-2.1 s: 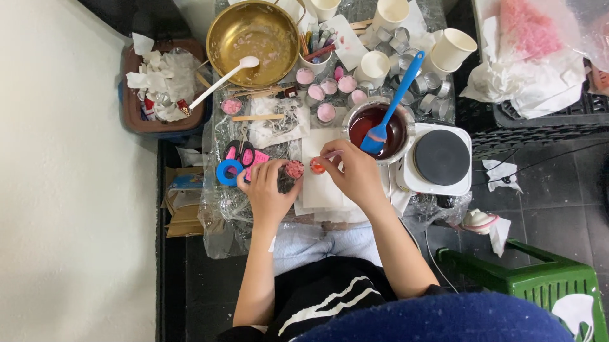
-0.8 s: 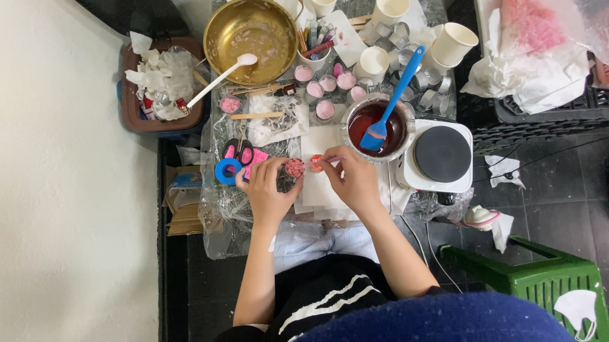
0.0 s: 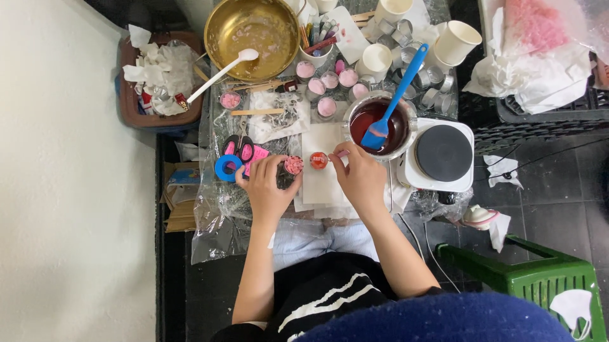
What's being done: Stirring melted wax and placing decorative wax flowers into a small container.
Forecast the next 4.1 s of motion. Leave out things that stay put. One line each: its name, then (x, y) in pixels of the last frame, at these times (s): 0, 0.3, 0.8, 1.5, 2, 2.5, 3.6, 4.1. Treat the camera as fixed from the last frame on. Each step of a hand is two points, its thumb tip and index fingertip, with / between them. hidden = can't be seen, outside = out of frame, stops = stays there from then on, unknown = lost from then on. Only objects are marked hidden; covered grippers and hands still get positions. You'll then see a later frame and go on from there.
pink tweezers: (337, 155) (337, 154) (334, 159) (322, 168) (323, 171) (329, 160) (329, 160) (323, 165)
right hand: (330, 157)/(338, 155) (329, 157)/(338, 155) (324, 163)/(332, 159) (311, 173)/(320, 166) (310, 174)/(319, 168) (325, 164)/(330, 160) (321, 164)/(328, 160) (315, 171)/(322, 162)

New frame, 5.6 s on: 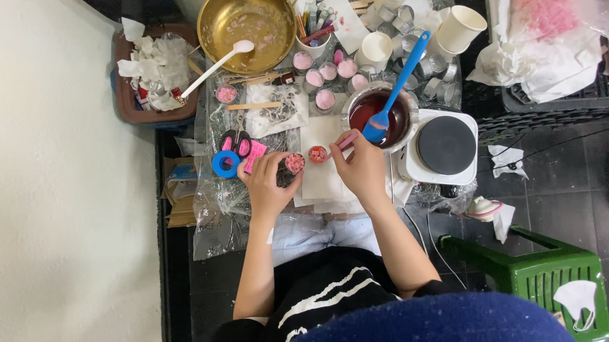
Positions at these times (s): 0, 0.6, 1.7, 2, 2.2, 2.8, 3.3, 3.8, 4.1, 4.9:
pink tweezers: (343, 144) (334, 144) (334, 146) (335, 146) (335, 146) (330, 149) (332, 147) (332, 147) (333, 146) (338, 144)
left hand: (301, 170)/(286, 154) (301, 170)/(286, 153) (302, 170)/(286, 153) (302, 171)/(286, 153) (302, 171)/(287, 154) (304, 172)/(288, 153) (320, 178)/(319, 154) (320, 178)/(322, 156) (317, 177)/(319, 156) (299, 172)/(287, 147)
right hand: (331, 147)/(340, 145) (325, 147)/(335, 147) (326, 150)/(334, 148) (326, 149)/(335, 147) (326, 148)/(334, 146) (322, 154)/(329, 151) (321, 152)/(331, 149) (322, 151)/(332, 149) (323, 150)/(333, 147) (328, 147)/(338, 144)

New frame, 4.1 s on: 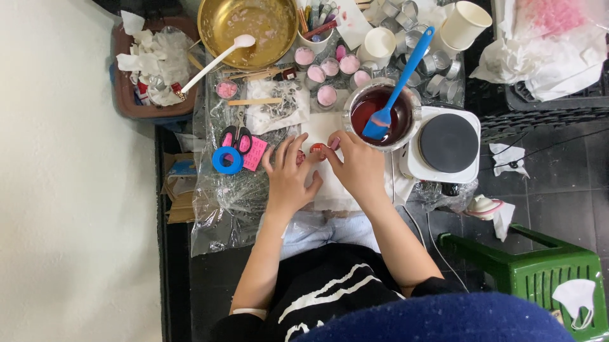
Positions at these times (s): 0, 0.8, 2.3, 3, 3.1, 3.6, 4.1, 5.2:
pink tweezers: (333, 143) (338, 141) (316, 159) (329, 142) (329, 142) (331, 139) (336, 138) (341, 138)
left hand: (317, 175)/(319, 153) (299, 170)/(286, 144) (305, 170)/(291, 148) (304, 167)/(287, 145) (304, 167)/(288, 145) (314, 168)/(309, 148) (320, 167)/(313, 142) (321, 163)/(320, 141)
right hand: (323, 147)/(333, 144) (328, 144)/(338, 142) (305, 166)/(310, 158) (322, 145)/(328, 141) (322, 144)/(329, 141) (323, 141)/(331, 138) (326, 140)/(335, 138) (333, 140)/(342, 138)

